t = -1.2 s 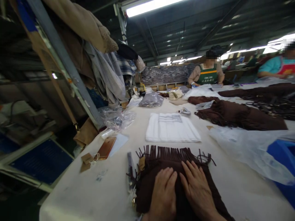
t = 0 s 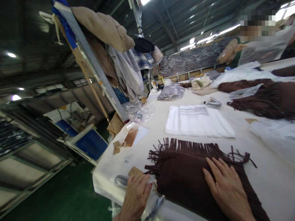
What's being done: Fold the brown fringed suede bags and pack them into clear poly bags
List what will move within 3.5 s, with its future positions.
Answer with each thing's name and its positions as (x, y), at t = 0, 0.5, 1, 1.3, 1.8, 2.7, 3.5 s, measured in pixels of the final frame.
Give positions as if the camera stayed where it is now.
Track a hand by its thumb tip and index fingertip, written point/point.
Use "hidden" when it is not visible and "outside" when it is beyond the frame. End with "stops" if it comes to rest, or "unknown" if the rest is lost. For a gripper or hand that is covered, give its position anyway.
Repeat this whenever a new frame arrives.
brown fringed suede bag: (198, 181) (198, 181) (198, 181) (198, 181) (198, 181) (198, 181) (201, 165)
plastic-wrapped bag strap: (138, 187) (158, 206) (162, 200) (158, 197) (157, 199) (157, 199) hidden
brown cardboard hang tag: (135, 172) (136, 173) (136, 173) (141, 171) (199, 200) (137, 171) hidden
left hand: (147, 185)/(149, 178) (159, 178)/(159, 187) (156, 160)/(169, 162) (158, 154)/(165, 153) (198, 201)/(203, 181) (138, 164)/(132, 159) (172, 146)/(168, 152)
right hand: (207, 173)/(206, 162) (210, 177)/(204, 166) (216, 179)/(204, 171) (212, 178)/(204, 169) (214, 179)/(203, 170) (205, 172)/(206, 160) (233, 156)/(231, 166)

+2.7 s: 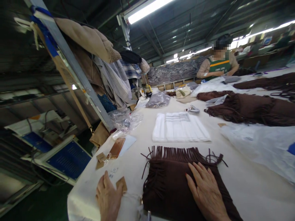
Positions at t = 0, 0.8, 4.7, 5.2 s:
brown fringed suede bag: (182, 185) (183, 168) (183, 171) (183, 171)
left hand: (123, 176)/(116, 171) (157, 153)/(154, 159) unknown
right hand: (187, 176)/(188, 164) (209, 157)/(208, 167) outside outside/(289, 181)

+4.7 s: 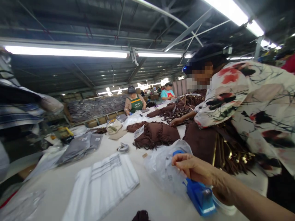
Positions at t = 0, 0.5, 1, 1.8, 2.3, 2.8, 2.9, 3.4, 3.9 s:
small clear poly bag: (175, 177) outside outside outside outside outside outside outside outside
right hand: (175, 166)/(173, 166) outside outside outside outside outside outside outside outside

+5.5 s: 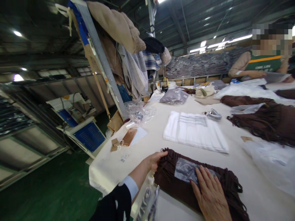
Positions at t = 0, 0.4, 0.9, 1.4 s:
plastic-wrapped bag strap: (148, 204) (148, 204) (148, 204) (139, 193)
left hand: (169, 149)/(170, 160) (145, 189)/(141, 185) unknown
right hand: (198, 188)/(191, 178) (198, 187)/(190, 177) (193, 184)/(193, 170) (192, 182)/(194, 169)

